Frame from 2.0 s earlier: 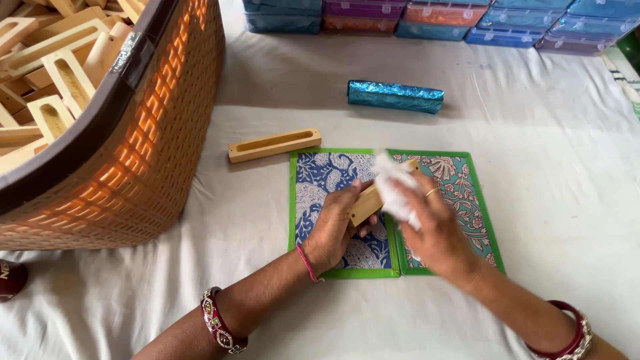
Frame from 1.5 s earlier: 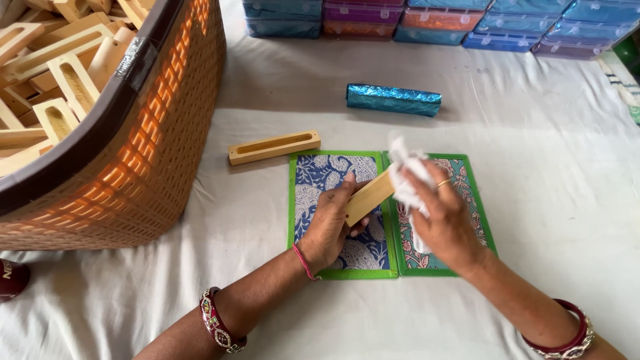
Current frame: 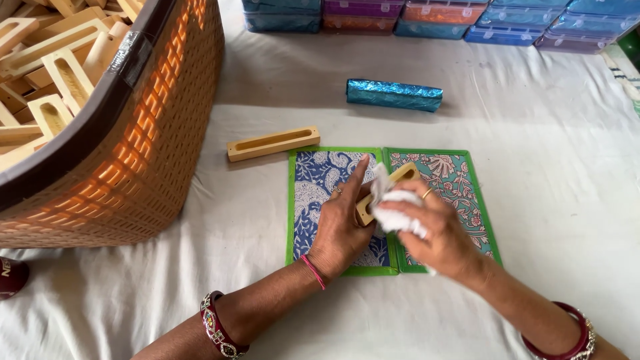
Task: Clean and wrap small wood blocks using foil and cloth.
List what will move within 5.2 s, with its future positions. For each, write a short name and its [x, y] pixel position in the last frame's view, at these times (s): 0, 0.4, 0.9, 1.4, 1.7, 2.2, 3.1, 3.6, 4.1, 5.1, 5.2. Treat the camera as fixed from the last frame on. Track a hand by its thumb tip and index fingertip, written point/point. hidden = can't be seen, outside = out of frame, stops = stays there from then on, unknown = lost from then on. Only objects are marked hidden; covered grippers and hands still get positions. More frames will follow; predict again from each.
grooved wood block: [386, 194] [390, 193] [385, 201] [397, 196] [391, 190] [397, 189] [397, 190] [394, 192] [396, 197] [399, 189] [398, 189]
white cloth: [400, 210] [429, 186] [419, 201] [393, 204] [419, 189] [402, 216] [389, 222] [447, 196] [426, 191] [432, 182] [431, 182]
left hand: [377, 218]/[364, 156] [386, 218]/[363, 153] [391, 219]/[366, 151] [385, 226]/[372, 166] [379, 215]/[364, 162] [373, 222]/[379, 184] [370, 221]/[376, 183] [373, 220]/[367, 169] [379, 217]/[374, 174] [378, 193]/[386, 188] [378, 194]/[385, 191]
right hand: [401, 225]/[384, 203] [425, 201]/[411, 181] [423, 224]/[410, 201] [400, 225]/[383, 195] [419, 197]/[414, 166] [405, 224]/[391, 201] [394, 237]/[384, 211] [447, 193]/[439, 167] [420, 203]/[413, 173] [449, 167]/[437, 162] [446, 168]/[436, 161]

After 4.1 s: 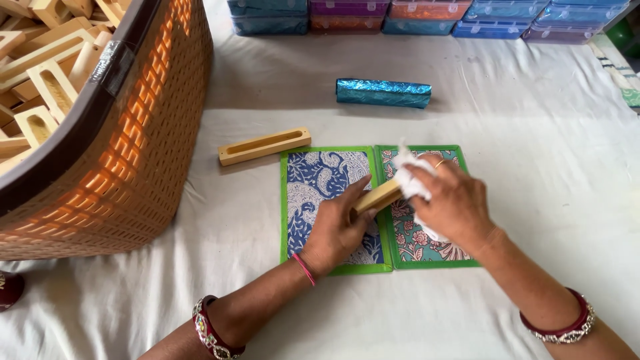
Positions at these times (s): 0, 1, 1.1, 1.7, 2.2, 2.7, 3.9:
grooved wood block: [387, 193] [390, 185] [389, 184] [391, 165] [386, 177] [383, 178] [393, 186]
white cloth: [417, 185] [422, 176] [422, 176] [385, 219] [419, 175] [411, 190] [377, 210]
left hand: [371, 213]/[365, 170] [368, 190]/[378, 184] [368, 191]/[377, 186] [367, 192]/[371, 171] [372, 192]/[372, 177] [373, 196]/[373, 177] [358, 212]/[352, 197]
right hand: [412, 197]/[403, 168] [439, 161]/[427, 156] [436, 162]/[426, 155] [382, 208]/[385, 206] [430, 184]/[424, 151] [412, 208]/[406, 168] [389, 228]/[367, 198]

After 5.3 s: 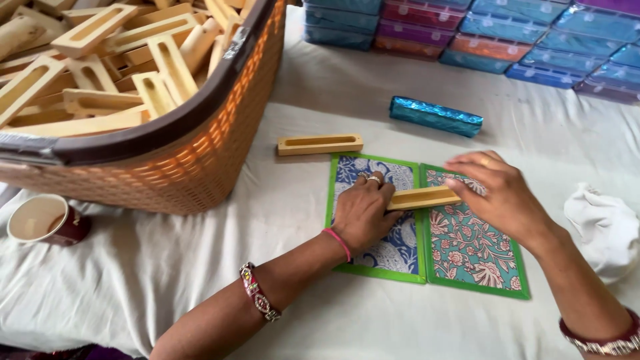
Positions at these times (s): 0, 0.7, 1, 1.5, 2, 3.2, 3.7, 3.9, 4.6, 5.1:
grooved wood block: [422, 198] [418, 198] [429, 206] [430, 207] [420, 209] [418, 208] [420, 209] [425, 210] [519, 182] [517, 180]
grooved wood block: [320, 145] [352, 131] [500, 167] [481, 191] [423, 200] [420, 199] [422, 201] [427, 201] [524, 173] [520, 173]
left hand: [399, 214]/[386, 196] [396, 214]/[393, 190] [392, 212]/[400, 184] [387, 209]/[396, 167] [385, 207]/[394, 166] [383, 207]/[391, 167] [382, 210]/[392, 166] [383, 210]/[395, 166] [389, 214]/[398, 169] [389, 215]/[398, 171]
right hand: [447, 184]/[445, 167] [358, 150]/[348, 121] [486, 178]/[488, 148] [480, 206]/[478, 174] [428, 216]/[415, 186] [419, 220]/[410, 184] [423, 224]/[415, 177] [431, 221]/[423, 175] [527, 193]/[532, 156] [525, 194]/[528, 157]

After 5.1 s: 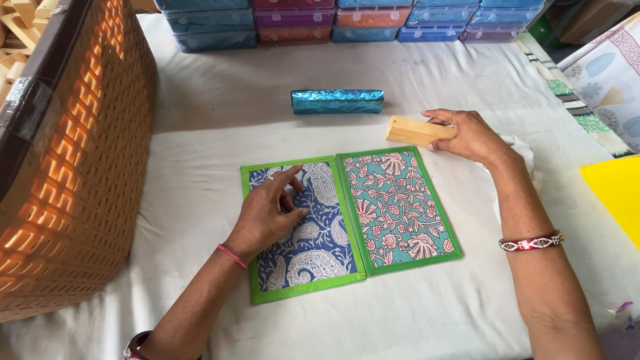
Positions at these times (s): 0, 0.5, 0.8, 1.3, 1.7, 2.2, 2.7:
grooved wood block: [420, 138] [420, 138] [419, 138] [385, 167] [361, 185] [354, 195] [357, 195]
grooved wood block: [422, 129] [422, 128] [421, 129] [385, 156] [360, 174] [352, 185] [356, 183]
right hand: [429, 149]/[423, 113] [430, 149]/[423, 116] [431, 149]/[424, 115] [400, 173]/[383, 138] [375, 193]/[355, 157] [370, 206]/[343, 163] [384, 163]/[378, 133]

